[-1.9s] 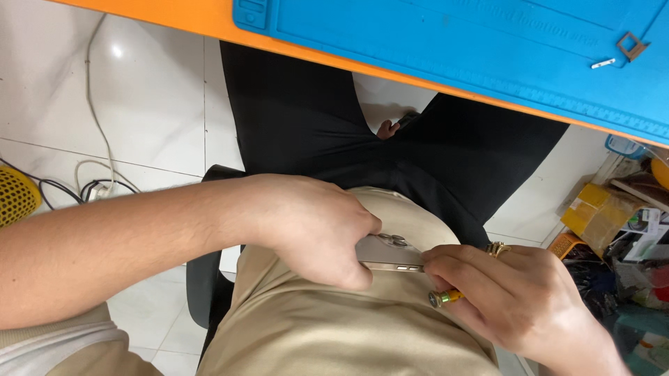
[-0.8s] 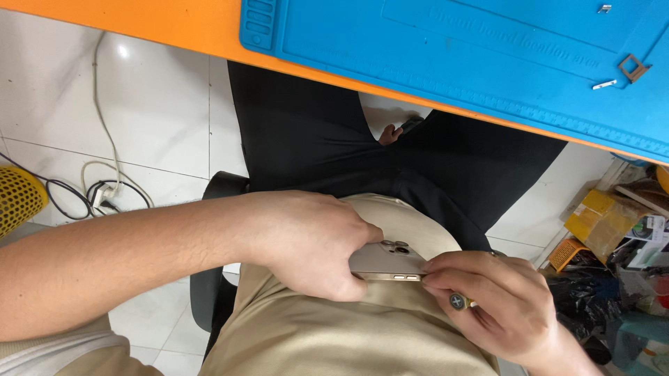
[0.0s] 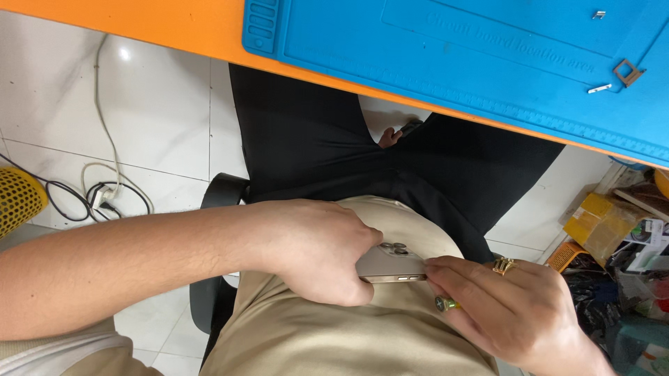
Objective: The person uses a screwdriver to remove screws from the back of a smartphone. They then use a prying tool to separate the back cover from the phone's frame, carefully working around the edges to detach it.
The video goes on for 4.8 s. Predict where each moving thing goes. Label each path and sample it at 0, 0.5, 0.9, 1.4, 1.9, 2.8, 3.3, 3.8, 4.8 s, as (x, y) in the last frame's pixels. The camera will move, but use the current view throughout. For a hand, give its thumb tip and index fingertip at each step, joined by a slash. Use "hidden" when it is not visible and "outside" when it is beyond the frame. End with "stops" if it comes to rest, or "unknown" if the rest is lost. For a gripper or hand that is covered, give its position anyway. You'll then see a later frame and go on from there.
gold smartphone housing: (383, 264) (385, 264) (382, 258) (382, 258) (382, 260) (376, 246) (375, 246) (382, 252) (383, 255)
yellow and gold screwdriver: (450, 304) (443, 302) (467, 290) (462, 283) (448, 275) (445, 285) (447, 296) (466, 268) (461, 265)
left hand: (370, 292)/(356, 273) (373, 291)/(361, 265) (371, 289)/(354, 276) (371, 289)/(358, 273) (372, 290)/(360, 272) (364, 271)/(366, 264) (363, 270)/(373, 259) (376, 279)/(371, 261) (375, 283)/(362, 271)
right hand: (442, 307)/(435, 275) (434, 303)/(434, 274) (439, 273)/(436, 272) (444, 273)/(438, 268) (456, 271)/(434, 268) (444, 255)/(419, 253) (458, 264)/(421, 251) (450, 257)/(435, 262) (442, 264)/(432, 262)

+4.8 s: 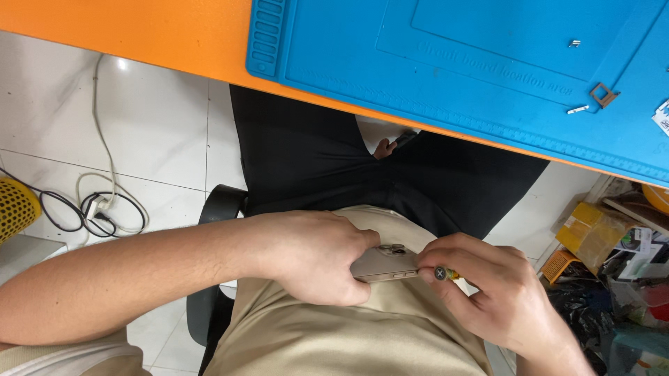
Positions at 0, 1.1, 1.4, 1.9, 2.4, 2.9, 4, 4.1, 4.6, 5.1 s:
gold smartphone housing: (376, 264) (378, 269) (379, 267) (393, 265) (412, 273) (406, 273) (417, 291) (418, 292) (423, 290) (425, 283)
yellow and gold screwdriver: (451, 274) (452, 269) (449, 268) (505, 315) (489, 337) (494, 323) (532, 338) (546, 364) outside (528, 366)
left hand: (368, 292)/(356, 280) (369, 296)/(366, 267) (369, 295)/(364, 270) (380, 303)/(382, 272) (390, 321)/(376, 271) (388, 314)/(369, 281) (394, 330)/(370, 301) (396, 333)/(371, 302) (398, 336)/(376, 292) (401, 326)/(382, 279)
right hand: (432, 273)/(423, 271) (420, 283)/(421, 282) (422, 280)/(423, 282) (463, 280)/(458, 285) (488, 294)/(481, 302) (512, 306)/(477, 306) (494, 318)/(487, 303) (490, 329)/(495, 313) (491, 330)/(498, 316) (503, 322)/(495, 313)

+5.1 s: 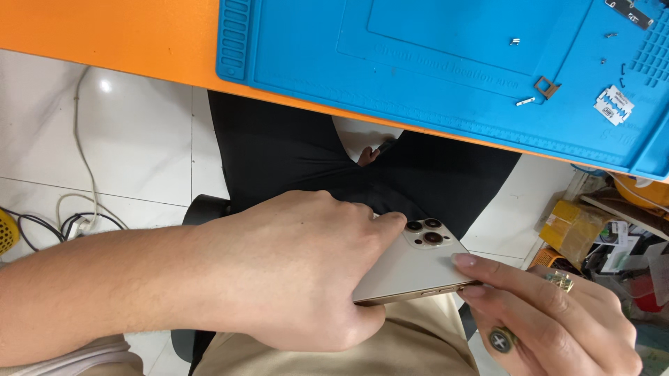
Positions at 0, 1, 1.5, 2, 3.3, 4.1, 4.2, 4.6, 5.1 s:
gold smartphone housing: (403, 267) (401, 263) (402, 275) (401, 283) (384, 305) (380, 303) (380, 302) (396, 294) (403, 279)
yellow and gold screwdriver: (504, 338) (492, 300) (518, 329) (544, 328) (472, 287) (477, 280) (470, 280) (495, 314) (463, 321)
left hand: (382, 310)/(363, 267) (387, 306)/(360, 267) (383, 312)/(369, 287) (380, 313)/(404, 313) (378, 324)/(421, 346) (379, 320)/(391, 351) (380, 317)/(373, 354) (382, 325)/(380, 315) (387, 322)/(367, 287)
right hand: (479, 298)/(471, 292) (468, 280)/(462, 277) (478, 299)/(470, 286) (498, 287)/(469, 293) (480, 268)/(439, 271) (466, 266)/(437, 270) (479, 266)/(437, 269) (485, 295)/(455, 289) (474, 321)/(460, 286)

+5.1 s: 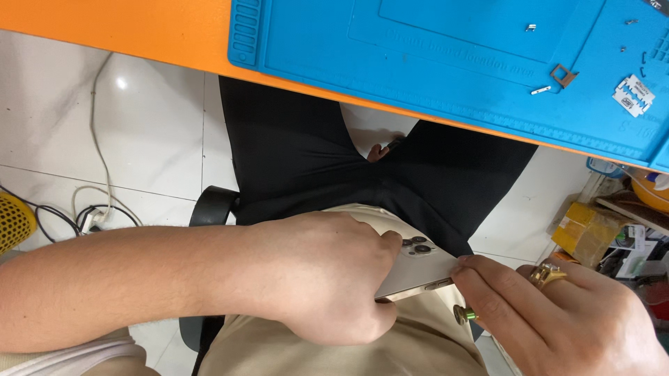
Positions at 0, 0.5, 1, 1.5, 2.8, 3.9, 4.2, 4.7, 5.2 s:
gold smartphone housing: (408, 270) (421, 275) (422, 270) (422, 261) (447, 267) (467, 264) (468, 264) (447, 252) (445, 278)
yellow and gold screwdriver: (468, 314) (516, 331) (520, 328) (488, 323) (576, 291) (541, 262) (540, 264) (544, 246) (563, 317)
left hand: (390, 311)/(371, 278) (398, 320)/(378, 279) (391, 313)/(376, 278) (396, 305)/(379, 260) (422, 311)/(420, 274) (445, 277)/(428, 277) (439, 279)/(428, 277) (442, 269)/(454, 237) (440, 295)/(458, 275)
right hand: (479, 315)/(466, 280) (492, 310)/(483, 294) (483, 313)/(484, 284) (476, 313)/(473, 268) (524, 282)/(516, 267) (495, 244)/(474, 243) (494, 242)/(475, 245) (505, 220)/(488, 220) (509, 274)/(498, 260)

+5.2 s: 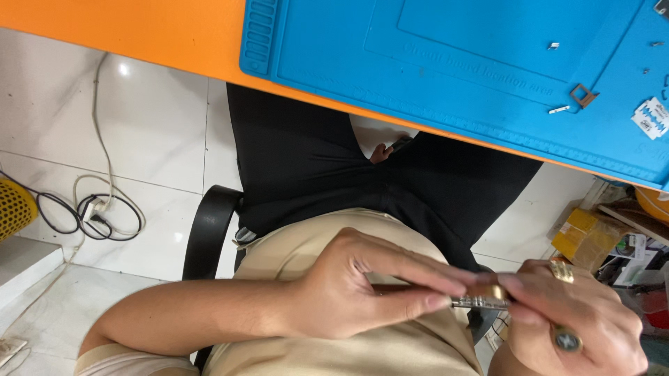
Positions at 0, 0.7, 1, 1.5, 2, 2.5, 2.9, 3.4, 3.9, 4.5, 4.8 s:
gold smartphone housing: (450, 295) (470, 334) (471, 336) (481, 313) (468, 307) (461, 308) (460, 307) (457, 305) (456, 305) (474, 317) (458, 302)
yellow and gold screwdriver: (566, 338) (573, 337) (577, 337) (582, 336) (583, 367) outside outside outside outside (574, 357) (572, 338)
left hand: (445, 314)/(464, 295) (432, 359)/(459, 356) (435, 363)/(460, 358) (447, 330)/(468, 318) (464, 337)/(451, 333) (458, 344)/(461, 344) (454, 340)/(458, 341) (452, 335)/(451, 341) (449, 332)/(448, 341) (447, 337)/(464, 323) (444, 318)/(460, 302)
right hand: (513, 292)/(503, 277) (496, 370)/(503, 336) (502, 371)/(504, 342) (541, 333)/(526, 308) (546, 350)/(533, 336) (541, 362)/(532, 345) (537, 358)/(528, 342) (535, 356)/(524, 342) (535, 355)/(524, 343) (536, 346)/(520, 317) (516, 307)/(511, 292)

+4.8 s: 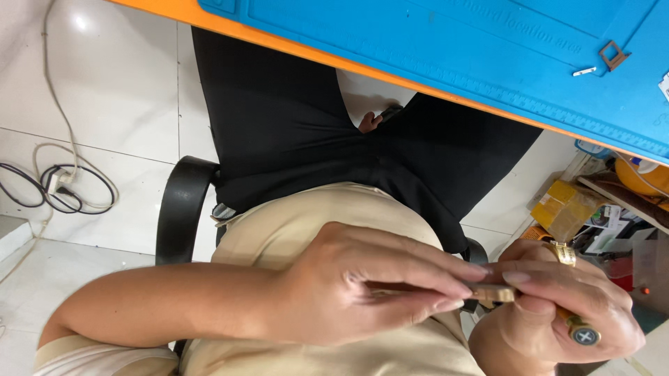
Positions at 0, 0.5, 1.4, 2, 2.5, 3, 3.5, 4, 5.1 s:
gold smartphone housing: (462, 291) (445, 260) (443, 248) (441, 251) (440, 253) (434, 241) stops
yellow and gold screwdriver: (578, 328) (548, 278) (573, 318) (526, 305) (517, 299) (509, 270) (500, 261) (503, 258) (509, 260)
left hand: (451, 314)/(470, 298) (436, 258)/(447, 247) (421, 235)/(434, 211) (420, 238)/(435, 214) (421, 242)/(435, 219) (411, 225)/(424, 192) (412, 227)/(425, 193) (413, 228)/(427, 196) (413, 232)/(427, 200)
right hand: (521, 295)/(513, 277) (500, 238)/(495, 234) (542, 332)/(532, 328) (539, 338)/(557, 313) (521, 317)/(533, 303) (523, 276)/(530, 285) (504, 270)/(518, 267) (514, 271)/(525, 267) (515, 272)/(535, 261)

